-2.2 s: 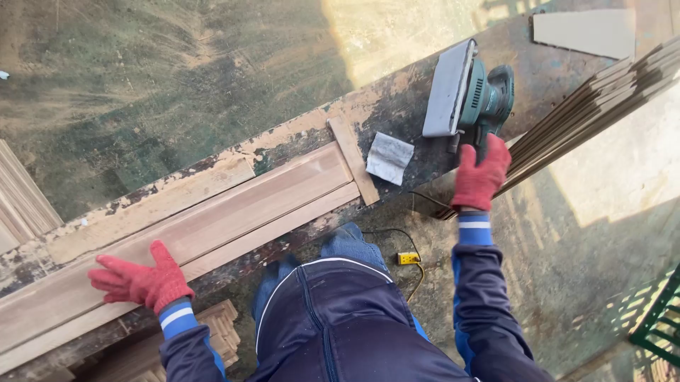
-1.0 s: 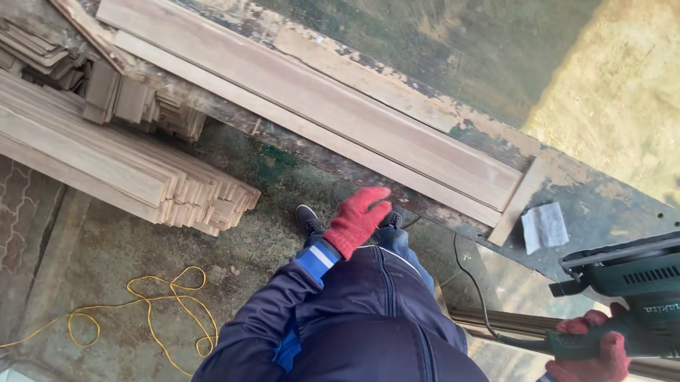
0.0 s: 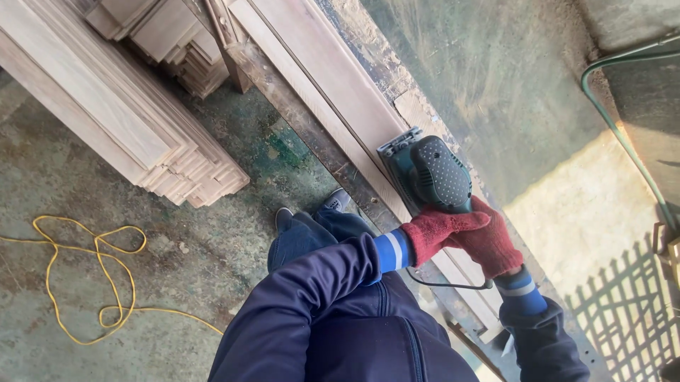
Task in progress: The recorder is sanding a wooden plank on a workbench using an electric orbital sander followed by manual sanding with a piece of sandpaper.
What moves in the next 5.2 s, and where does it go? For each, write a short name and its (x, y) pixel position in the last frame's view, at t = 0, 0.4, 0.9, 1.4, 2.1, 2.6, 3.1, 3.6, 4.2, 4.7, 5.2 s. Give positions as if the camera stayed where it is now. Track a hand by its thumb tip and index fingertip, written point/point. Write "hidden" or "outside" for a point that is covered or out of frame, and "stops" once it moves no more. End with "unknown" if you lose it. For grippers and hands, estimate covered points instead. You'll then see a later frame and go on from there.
teal electric orbital sander: (430, 180) (425, 156) (400, 121) (328, 28) (324, 23) (418, 115) (495, 186) (424, 143) (274, 17) (320, 52) (303, 31)
left hand: (490, 218)/(475, 209) (487, 182)/(461, 181) (456, 156)/(442, 158) (386, 53)/(379, 64) (380, 56)/(378, 65) (469, 149)/(458, 155) (543, 236)/(528, 234) (474, 176)/(461, 182) outside/(322, 36) (367, 36)/(368, 70) (342, 7)/(350, 47)
right hand: (439, 223)/(452, 204) (438, 198)/(447, 174) (423, 156)/(428, 138) (347, 67)/(356, 49) (336, 59)/(351, 46) (428, 157)/(441, 141) (497, 236)/(508, 224) (435, 185)/(448, 170) (295, 59)/(317, 51) (340, 96)/(359, 78) (329, 71)/(347, 59)

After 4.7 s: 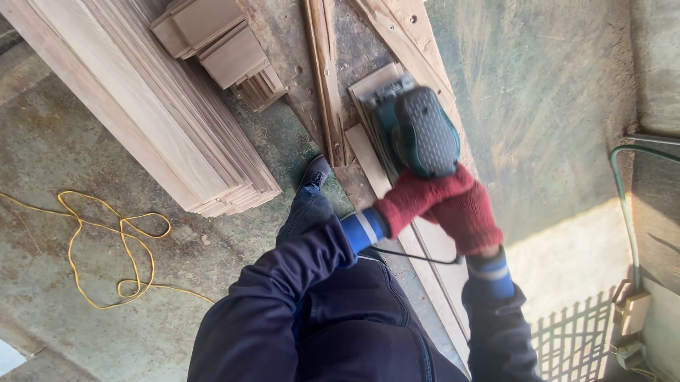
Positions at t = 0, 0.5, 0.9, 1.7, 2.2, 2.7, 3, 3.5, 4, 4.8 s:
teal electric orbital sander: (412, 132) (405, 107) (387, 87) (467, 244) (496, 325) (472, 275) (438, 217) (381, 88) (360, 56) (484, 271)
left hand: (479, 162)/(450, 163) (474, 135)/(445, 142) (444, 120)/(421, 121) (515, 301)/(485, 276) outside/(504, 365) (514, 335)/(486, 307) (486, 271)/(461, 249) (435, 120)/(416, 121) (412, 94)/(395, 92) (523, 336)/(493, 307)
right hand: (418, 183)/(437, 165) (414, 152)/(431, 141) (397, 136)/(412, 123) (463, 287)/(472, 277) (482, 365)/(498, 350) (473, 313)/(480, 305) (438, 261)/(449, 252) (397, 131)/(409, 123) (368, 115)/(381, 100) (475, 312)/(479, 305)

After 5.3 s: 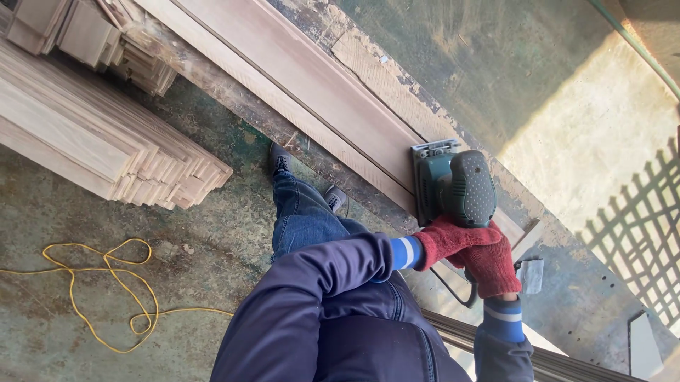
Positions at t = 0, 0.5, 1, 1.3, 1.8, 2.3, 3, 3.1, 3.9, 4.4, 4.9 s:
teal electric orbital sander: (454, 189) (359, 111) outside (308, 60) (427, 175) (421, 173) (418, 186) (432, 193) (505, 245) (452, 223) (542, 263)
left hand: (505, 242)/(475, 233) (410, 136)/(397, 143) (295, 5)/(301, 33) (357, 76)/(356, 89) (475, 216)/(456, 215) (470, 211)/(451, 204) (459, 204)/(438, 200) (474, 219)/(452, 212) (576, 302)/(522, 276) (460, 270)/(471, 259) (597, 321)/(559, 295)
right hand: (452, 232)/(464, 228) (374, 152)/(388, 149) (272, 30)/(281, 34) (335, 91)/(342, 94) (431, 214)/(444, 215) (428, 214)/(444, 196) (432, 230)/(443, 218) (445, 242)/(456, 231) (504, 291)/(516, 278) (465, 265)/(464, 251) (530, 301)/(538, 295)

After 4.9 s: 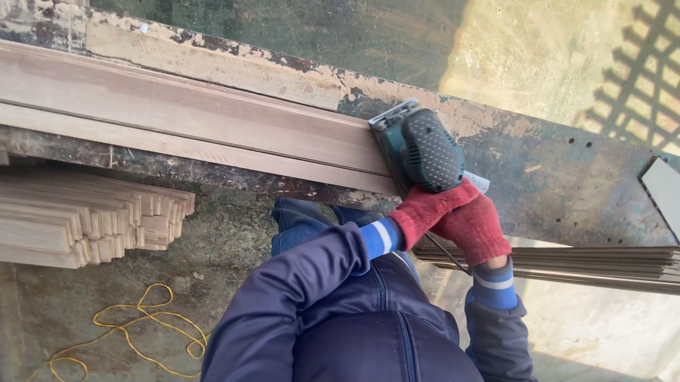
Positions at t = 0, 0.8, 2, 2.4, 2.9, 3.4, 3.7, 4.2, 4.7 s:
teal electric orbital sander: (419, 151) (289, 145) (349, 161) (370, 163) (270, 159) (118, 139) (7, 119) outside outside
left hand: (476, 189)/(460, 176) (353, 149)/(351, 152) (399, 187)/(397, 185) (407, 204)/(407, 193) (305, 177)/(320, 169) (132, 147)/(179, 142) outside/(73, 113) outside outside/(14, 94)
right hand: (421, 198)/(440, 186) (314, 184)/(335, 168) (368, 201)/(383, 185) (391, 210)/(399, 194) (298, 199)/(311, 175) (142, 171)/(163, 152) (47, 150)/(69, 131) outside outside

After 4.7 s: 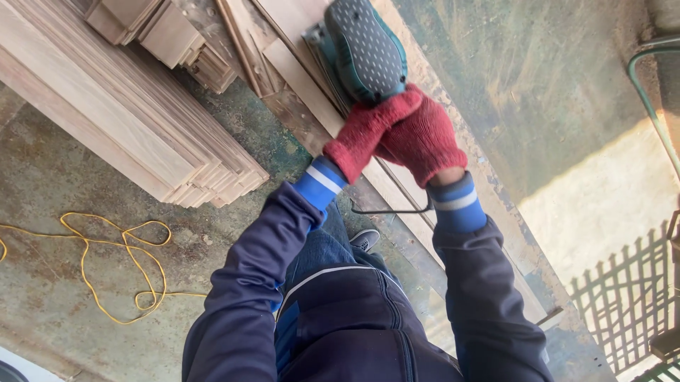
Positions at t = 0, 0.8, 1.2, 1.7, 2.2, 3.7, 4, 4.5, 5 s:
teal electric orbital sander: (359, 55) (467, 217) (480, 248) (417, 199) (444, 233) (543, 363) (537, 358) stops
folded grey sandpaper piece: (540, 362) (540, 362) (540, 362) (540, 362) (540, 362) (540, 362) (540, 362) (540, 362) (555, 327)
left hand: (418, 90)/(399, 89) (565, 319)/(524, 287) (590, 357)/(541, 317) (548, 306)/(517, 283) (587, 359)/(538, 324) (512, 352)/(504, 338) (496, 345)/(491, 334) (444, 326)/(449, 298) (418, 210)/(413, 169)
right hand: (397, 122)/(403, 117) (507, 308)/(514, 294) (531, 338)/(536, 324) (505, 298)/(516, 276) (500, 329)/(512, 314) outside outside outside (537, 334)/(550, 330)

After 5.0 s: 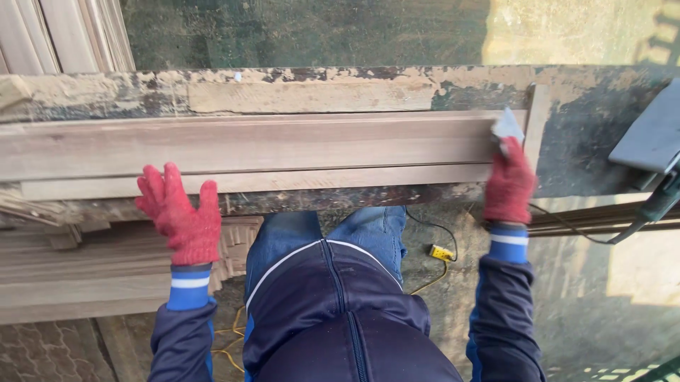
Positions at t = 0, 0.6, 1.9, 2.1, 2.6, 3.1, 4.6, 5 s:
folded grey sandpaper piece: (508, 129) (355, 126) (389, 133) (389, 133) (389, 133) (389, 133) (178, 149) (184, 147)
left hand: (214, 183)/(175, 165) (226, 112)/(184, 76) (256, 155)/(259, 107) (299, 184)/(322, 143) (342, 219)/(376, 206) (105, 183)/(93, 163) (131, 126)/(100, 97) (129, 121)/(96, 92)
right hand: (495, 154)/(503, 138) (317, 161)/(342, 129) (348, 189)/(357, 173) (365, 220)/(369, 204) (399, 269)/(399, 265) (387, 247)/(415, 222) (136, 201)/(149, 157) (139, 196)/(151, 153)

